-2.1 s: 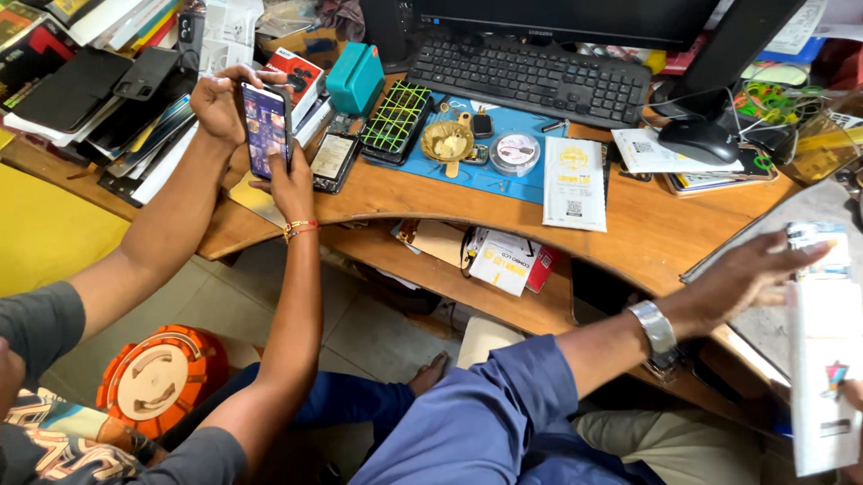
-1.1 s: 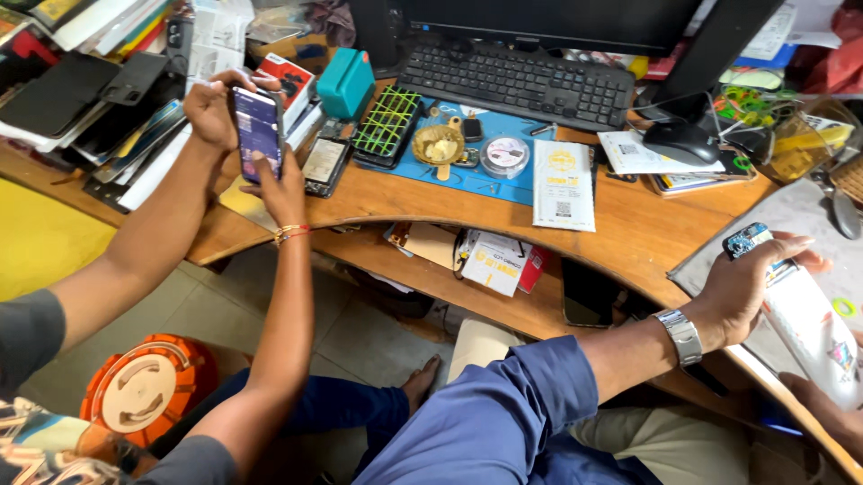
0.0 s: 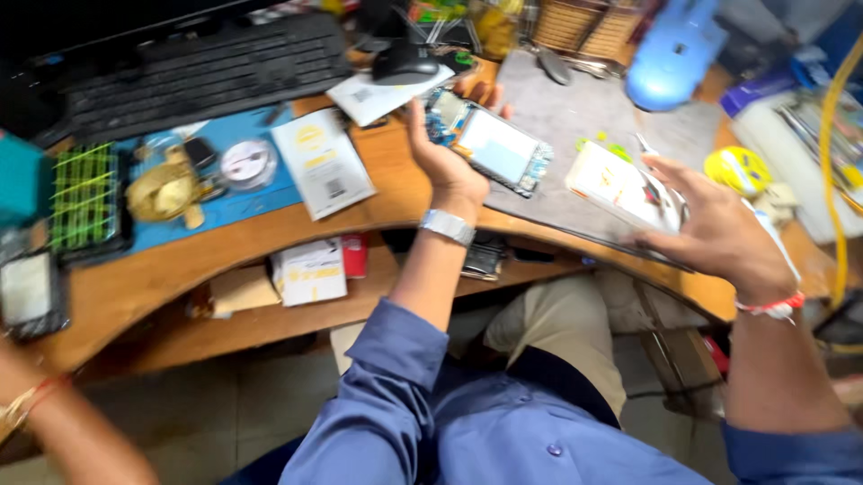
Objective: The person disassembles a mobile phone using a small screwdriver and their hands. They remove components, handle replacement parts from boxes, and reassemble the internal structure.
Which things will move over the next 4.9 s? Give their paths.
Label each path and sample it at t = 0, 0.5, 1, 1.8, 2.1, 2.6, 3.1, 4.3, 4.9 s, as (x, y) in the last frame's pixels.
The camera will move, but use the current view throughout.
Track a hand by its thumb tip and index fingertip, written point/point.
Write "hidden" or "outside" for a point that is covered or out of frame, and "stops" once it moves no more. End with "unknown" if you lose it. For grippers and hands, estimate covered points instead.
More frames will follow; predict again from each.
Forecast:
opened phone chassis: (488, 143) (529, 152) (556, 161) (543, 163) (541, 160) (540, 162) (541, 162) (529, 161) (552, 168)
white BKC parts box: (623, 189) (767, 168) stops
left hand: (410, 102)/(461, 85) (455, 112)/(515, 95) (491, 124)/(507, 118) (482, 168)/(491, 147) stops
right hand: (629, 238)/(650, 153) (656, 201)/(710, 135) (566, 211)/(590, 141) (548, 180)/(547, 165) (541, 190)/(541, 179) (536, 191)/(543, 183) (535, 191)/(544, 183) (517, 183)/(525, 171) (620, 152)/(627, 148)

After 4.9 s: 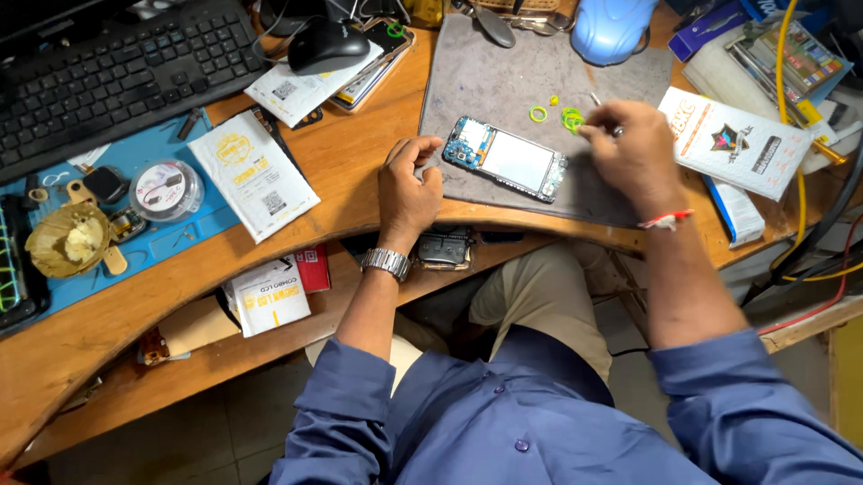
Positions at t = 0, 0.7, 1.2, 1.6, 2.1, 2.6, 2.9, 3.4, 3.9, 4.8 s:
opened phone chassis: (504, 158) (504, 152) (524, 134) (497, 184) (490, 192) (499, 154) (503, 153) (521, 156) (518, 169) (504, 169)
white BKC parts box: (732, 141) (732, 141) (732, 141) (732, 141) (732, 141) (707, 216) (707, 213) (818, 172) (774, 171) (774, 171)
left hand: (426, 167)/(436, 144) (426, 164)/(434, 137) (448, 127)/(464, 107) (410, 125)/(497, 95) (415, 128)/(499, 105) (470, 66)/(524, 105) (523, 64)/(538, 123) (561, 92)/(522, 102) (523, 204)/(484, 142) (535, 253)/(550, 226)
right hand: (576, 131)/(584, 125) (515, 184)/(530, 126) (572, 128)/(509, 131) (547, 174)/(486, 178) (538, 186)/(487, 188) (664, 203)/(676, 192) (667, 225)/(735, 176) (737, 160)/(752, 125) (799, 131)/(808, 123) (599, 227)/(591, 216)

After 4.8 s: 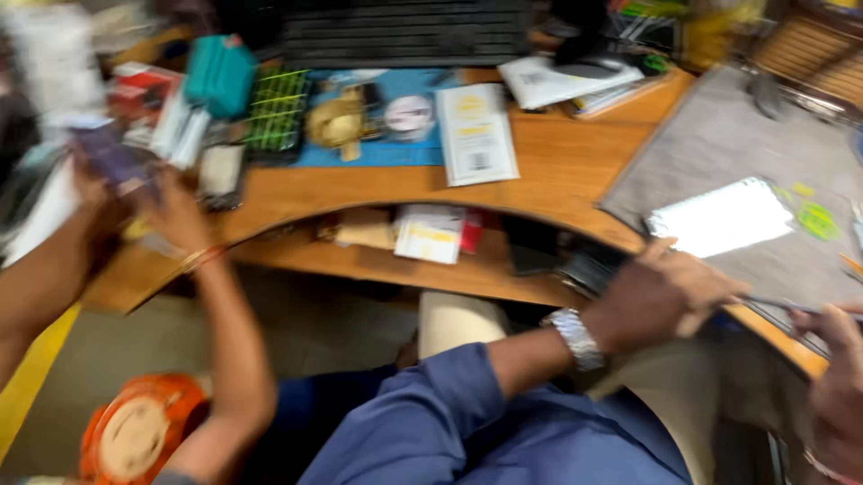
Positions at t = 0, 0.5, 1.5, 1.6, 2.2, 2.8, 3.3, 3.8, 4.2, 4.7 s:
opened phone chassis: (719, 218) (709, 212) (734, 208) stops
thin metal scraping tool: (779, 303) (796, 278) (827, 231) (827, 231) (829, 233) (826, 229) (823, 228) (821, 226) (817, 225) (810, 225)
left hand: (711, 311)/(744, 292) (701, 237)/(683, 167) (753, 238)/(726, 178) (754, 238)/(725, 181) (750, 242)/(720, 182) stops
right hand: (804, 319)/(799, 303) (734, 230)/(727, 230) (804, 215)/(809, 214) (803, 216)/(808, 215) (798, 214)/(803, 213) (798, 213)/(802, 209) (798, 213)/(803, 209) (799, 211)/(806, 209) (795, 209)/(802, 206) (790, 204)/(798, 207)

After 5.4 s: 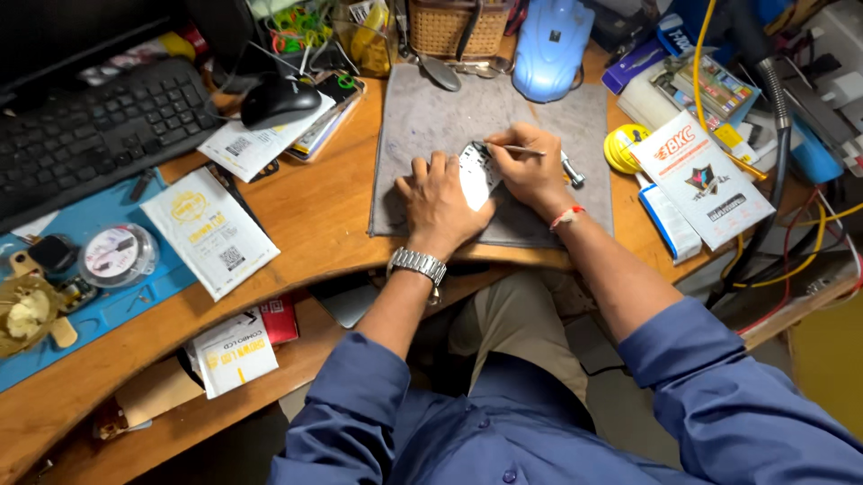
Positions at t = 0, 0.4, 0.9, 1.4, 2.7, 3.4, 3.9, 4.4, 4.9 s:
opened phone chassis: (472, 182) (468, 199) (442, 195) (444, 196) (435, 193) (429, 195) (417, 193) stops
thin metal scraping tool: (516, 150) (551, 148) (553, 200) (543, 187) (532, 175) (505, 172) (452, 162) (437, 163) (439, 159)
left hand: (489, 203)/(456, 162) (474, 235)/(474, 176) (478, 230)/(473, 188) (491, 236)/(479, 198) (486, 232)/(473, 194) (484, 235)/(469, 199) (481, 231)/(465, 199) (476, 232)/(459, 203) (478, 235)/(462, 209)
right hand: (495, 147)/(500, 149) (522, 153)/(528, 154) (526, 191)/(528, 188) (520, 185)/(522, 183) (498, 175)/(501, 175) (467, 172)/(475, 173) (430, 168)/(437, 166) (419, 167)/(425, 164) (411, 161)/(419, 159)

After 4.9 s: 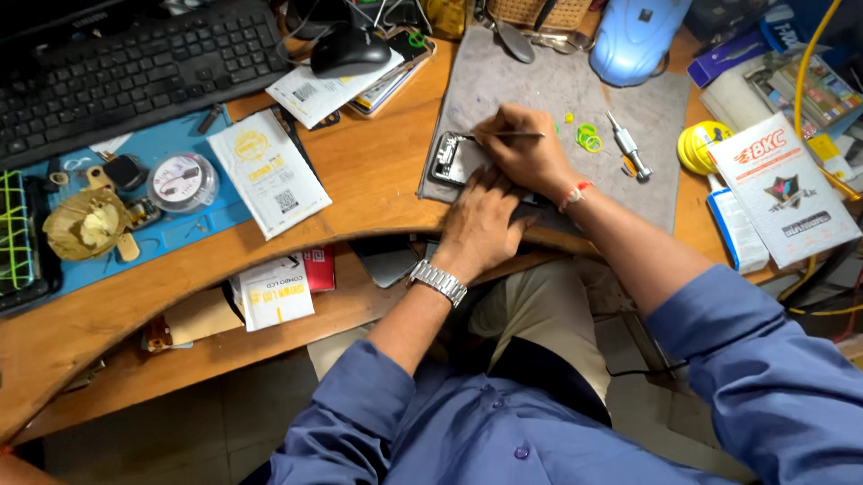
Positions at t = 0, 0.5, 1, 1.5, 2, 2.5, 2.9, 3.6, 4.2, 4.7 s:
opened phone chassis: (472, 164) (470, 163) (473, 162) (473, 168) (490, 172) (515, 180) (515, 180) (496, 169) (539, 196) (530, 189)
thin metal scraping tool: (506, 133) (498, 122) (493, 126) (496, 135) (517, 114) (553, 135) (568, 143) (564, 135) (677, 195) (664, 179)
left hand: (532, 218)/(520, 189) (529, 220)/(519, 193) (528, 219)/(526, 186) (528, 223)/(520, 194) (530, 221)/(517, 192) (501, 139)/(490, 149) (507, 152)/(496, 155) (389, 144)/(371, 126) (563, 203)/(484, 158) (569, 202)/(486, 145)
right hand: (477, 131)/(486, 130) (469, 129)/(478, 131) (468, 132)/(475, 135) (475, 132)/(483, 132) (491, 118)/(493, 119) (518, 143)/(517, 143) (541, 144)/(529, 148) (509, 206)/(522, 146) (647, 175)/(637, 176) (650, 157)/(633, 151)

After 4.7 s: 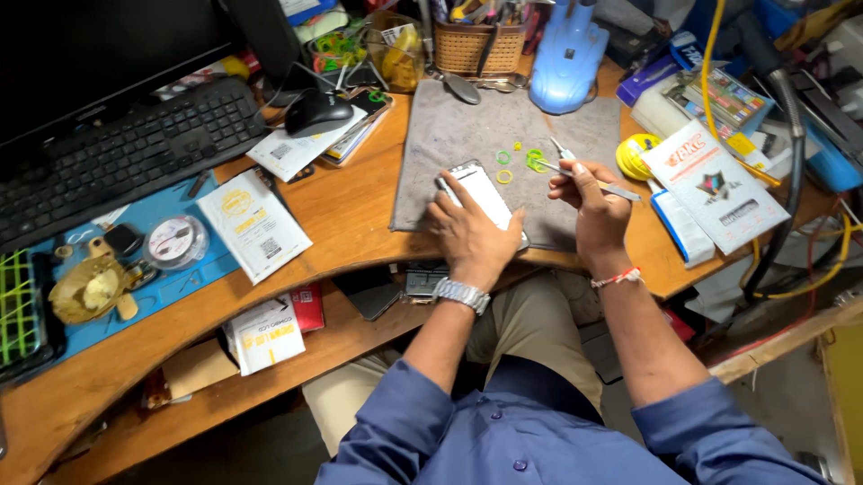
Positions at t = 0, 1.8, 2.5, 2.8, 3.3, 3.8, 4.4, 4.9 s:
opened phone chassis: (481, 206) (484, 186) stops
thin metal scraping tool: (597, 183) hidden hidden hidden hidden hidden (559, 177) (557, 191)
left hand: (520, 215)/(438, 173) (500, 202)/(474, 168) (502, 202)/(474, 166) (502, 202)/(474, 165) (501, 201)/(473, 164) (500, 202)/(472, 166) (494, 202)/(466, 167) (497, 199)/(462, 164)

